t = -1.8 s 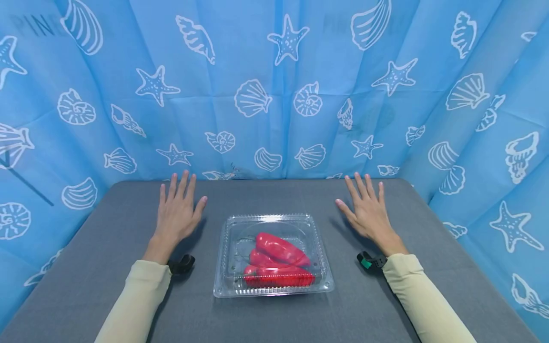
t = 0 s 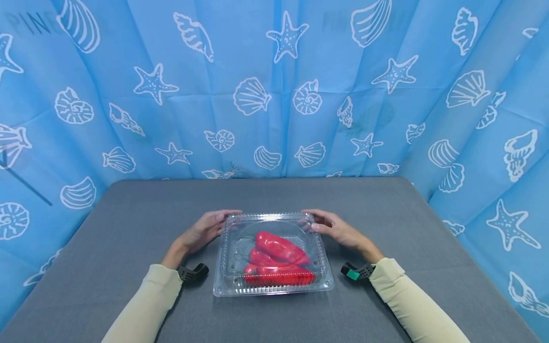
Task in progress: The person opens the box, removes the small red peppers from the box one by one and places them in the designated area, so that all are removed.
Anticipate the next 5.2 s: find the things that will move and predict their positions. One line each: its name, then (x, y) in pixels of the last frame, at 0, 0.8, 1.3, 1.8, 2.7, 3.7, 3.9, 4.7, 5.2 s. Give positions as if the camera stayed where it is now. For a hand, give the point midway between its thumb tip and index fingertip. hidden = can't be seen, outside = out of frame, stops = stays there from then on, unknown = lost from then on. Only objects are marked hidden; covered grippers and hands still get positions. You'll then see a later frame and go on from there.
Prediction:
clear plastic clamshell box: (273, 253) (272, 250) (275, 251) (273, 247) (274, 246) (261, 219) (266, 220) stops
left hand: (238, 214) (241, 222) (240, 225) (240, 222) (240, 227) (226, 207) (230, 212) (234, 215) (234, 214)
right hand: (312, 220) (310, 222) (311, 221) (312, 221) (311, 217) (307, 217) (308, 216) (312, 209) (314, 210)

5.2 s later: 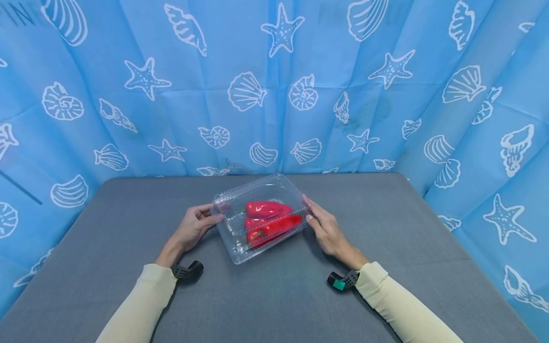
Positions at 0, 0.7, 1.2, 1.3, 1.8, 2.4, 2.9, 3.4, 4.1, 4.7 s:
clear plastic clamshell box: (262, 217) (268, 232) stops
left hand: (229, 212) (235, 221) stops
right hand: (311, 207) (319, 193) (317, 175) (316, 172) (312, 176) (309, 185) (307, 192) (307, 193) (305, 193) (282, 233)

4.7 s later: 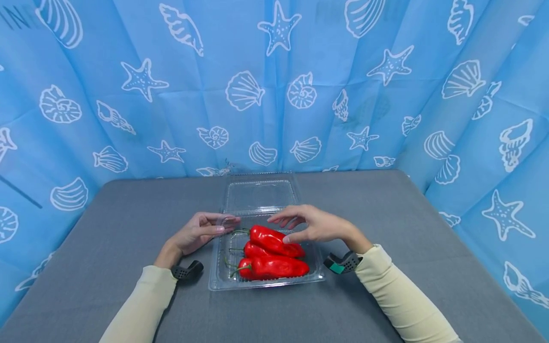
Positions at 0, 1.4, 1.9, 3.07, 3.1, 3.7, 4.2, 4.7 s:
small red pepper: (274, 240) (271, 239) (274, 239) (271, 224) (271, 222) (296, 195) (316, 187) (321, 193)
right hand: (282, 232) (273, 246) (274, 245) (277, 227) (278, 226) (301, 193) (321, 183) (325, 189)

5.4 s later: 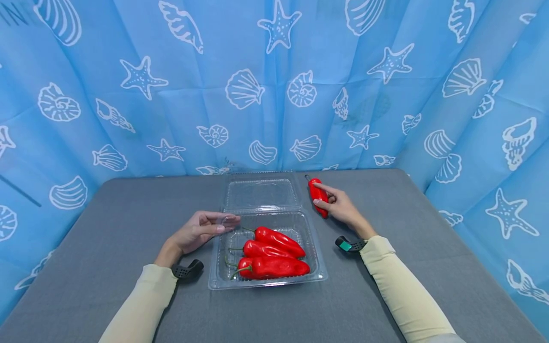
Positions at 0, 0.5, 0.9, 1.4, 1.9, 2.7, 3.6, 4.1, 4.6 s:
right hand: (320, 194) (320, 193) (320, 194) (319, 194) (319, 193) (319, 193) (316, 188) (297, 206) (282, 231)

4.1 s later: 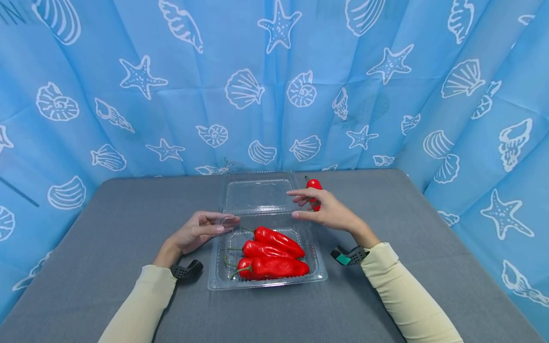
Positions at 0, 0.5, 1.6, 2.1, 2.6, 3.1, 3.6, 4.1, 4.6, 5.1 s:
small red pepper: (279, 267) (279, 267) (279, 267) (278, 265) (278, 258) (277, 251) (277, 249) (275, 245) (276, 232) (290, 211)
right hand: (297, 206) (282, 231) (279, 261) (276, 259) (276, 257) (277, 255) (277, 256) (275, 255) (277, 240) (291, 216)

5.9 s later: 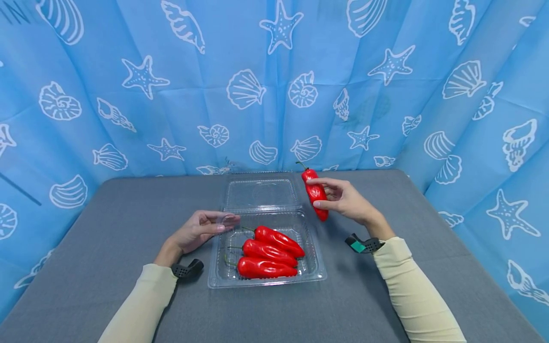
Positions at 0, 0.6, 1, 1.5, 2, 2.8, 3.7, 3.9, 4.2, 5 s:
small red pepper: (316, 193) (332, 188) (337, 190) (334, 195) (332, 195) stops
right hand: (316, 194) (333, 186) (338, 186) (336, 192) (334, 191) (333, 192) (334, 191) (336, 189) (336, 187) (320, 191)

